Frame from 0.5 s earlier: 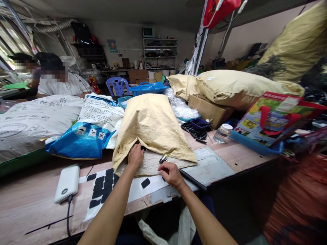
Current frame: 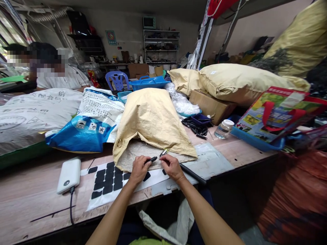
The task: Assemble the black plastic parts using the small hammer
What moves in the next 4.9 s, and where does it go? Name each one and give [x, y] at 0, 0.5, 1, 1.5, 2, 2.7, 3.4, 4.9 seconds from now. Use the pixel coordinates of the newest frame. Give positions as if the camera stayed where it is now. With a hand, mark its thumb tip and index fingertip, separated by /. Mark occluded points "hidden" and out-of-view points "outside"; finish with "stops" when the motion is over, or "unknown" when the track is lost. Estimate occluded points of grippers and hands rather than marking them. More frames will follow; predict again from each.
small hammer with black handle: [183, 167] [183, 167] [182, 166] [171, 171] [167, 174] [179, 168] [183, 167] [183, 167]
right hand: [162, 162]/[159, 161] [159, 166]/[157, 162] [171, 161]/[172, 157] [165, 163]/[161, 162] [161, 167]/[156, 160] [171, 161]/[167, 155] [153, 167]/[156, 166] [154, 166]/[158, 170]

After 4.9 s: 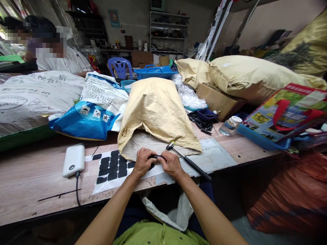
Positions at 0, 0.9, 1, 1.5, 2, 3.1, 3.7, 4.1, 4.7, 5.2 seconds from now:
black plastic part: [155, 157] [154, 156] [155, 156] [168, 206] hidden hidden hidden hidden hidden hidden
black plastic part: hidden hidden hidden hidden hidden hidden hidden [148, 148] [153, 156] [156, 156]
left hand: [155, 158]/[157, 156] [154, 158]/[156, 154] [155, 157]/[157, 154] [167, 210]/[170, 205] [168, 209]/[168, 205] [171, 129]/[171, 122] [158, 148]/[161, 140] [148, 149]/[151, 142] [154, 152]/[150, 145] [158, 156]/[154, 146]
right hand: [159, 157]/[163, 162] [177, 153]/[178, 151] [177, 152]/[178, 152] [176, 152]/[178, 151] [177, 152]/[178, 151] [176, 157]/[177, 155] stops

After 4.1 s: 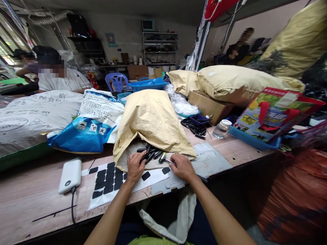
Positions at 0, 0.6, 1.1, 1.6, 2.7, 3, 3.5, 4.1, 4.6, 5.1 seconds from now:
small hammer with black handle: [182, 169] [182, 169] [182, 168] [183, 169] [183, 169] [183, 169] [180, 167] [172, 176] [174, 174] [188, 170]
black plastic part: [144, 157] [148, 165] [151, 164] [152, 165] [152, 166] [153, 165] stops
left hand: [144, 159]/[147, 151] [148, 161]/[145, 154] [152, 165]/[149, 155] [154, 167]/[150, 154] [154, 168]/[154, 159] [154, 167]/[155, 164] stops
right hand: [171, 163]/[172, 162] [171, 163]/[172, 162] [171, 163]/[172, 162] [171, 163]/[172, 162] [171, 163]/[172, 162] [171, 163]/[172, 162] [170, 159]/[167, 158] [163, 166]/[157, 160] [166, 166]/[160, 160] [171, 164]/[169, 159]

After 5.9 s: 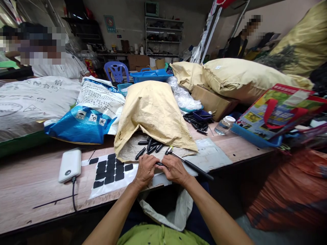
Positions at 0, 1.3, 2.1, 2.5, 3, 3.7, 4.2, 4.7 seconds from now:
black plastic part: [159, 163] [161, 164] [161, 164] [171, 193] hidden hidden hidden hidden
left hand: [157, 164]/[160, 163] [158, 165]/[160, 163] [161, 167]/[160, 164] [169, 196]/[172, 193] [161, 207]/[163, 200] [124, 151]/[121, 151] [126, 145]/[129, 147] [141, 155]/[138, 154]
right hand: [160, 167]/[161, 166] [161, 168]/[163, 167] [163, 166]/[162, 165] [173, 157]/[170, 153] [170, 158]/[168, 156] [169, 158]/[167, 157] stops

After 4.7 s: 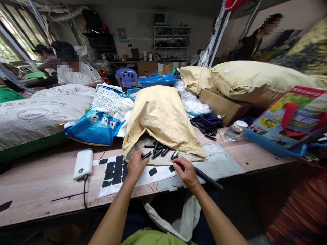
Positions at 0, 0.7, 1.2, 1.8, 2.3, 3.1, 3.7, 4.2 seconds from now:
small hammer with black handle: [197, 170] [195, 170] [190, 180] [174, 193] [172, 193] [182, 186] [196, 179] [198, 180]
black plastic part: [146, 156] [158, 167] [160, 173] [159, 176] [159, 176] [161, 175] [160, 173] [163, 179]
left hand: [147, 158]/[144, 157] [158, 170]/[158, 166] [160, 178]/[159, 173] [160, 179]/[159, 175] [160, 179]/[159, 175] [159, 179]/[159, 175] [160, 177]/[160, 172] [165, 185]/[164, 181]
right hand: [174, 164]/[172, 163] [186, 165]/[187, 161] [186, 177]/[184, 171] [173, 190]/[166, 176] [171, 190]/[164, 176] [181, 179]/[177, 169] [182, 175]/[180, 167] [164, 190]/[164, 188]

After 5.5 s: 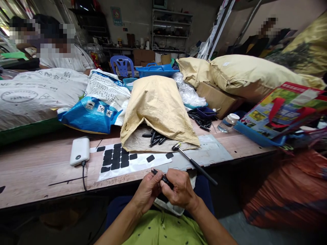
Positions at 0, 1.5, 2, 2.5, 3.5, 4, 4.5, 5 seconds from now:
left hand: [162, 171]/[164, 178] [158, 172]/[159, 174] [157, 176]/[157, 173] [161, 178]/[161, 179] [159, 176]/[157, 174] [163, 175]/[163, 176] [156, 148]/[155, 147] [155, 150]/[154, 147]
right hand: [163, 182]/[169, 187] [160, 183]/[167, 185] [159, 182]/[165, 185] [161, 187]/[170, 193] [160, 185]/[168, 188] [164, 184]/[171, 192] [177, 191]/[182, 194] [175, 190]/[178, 194]

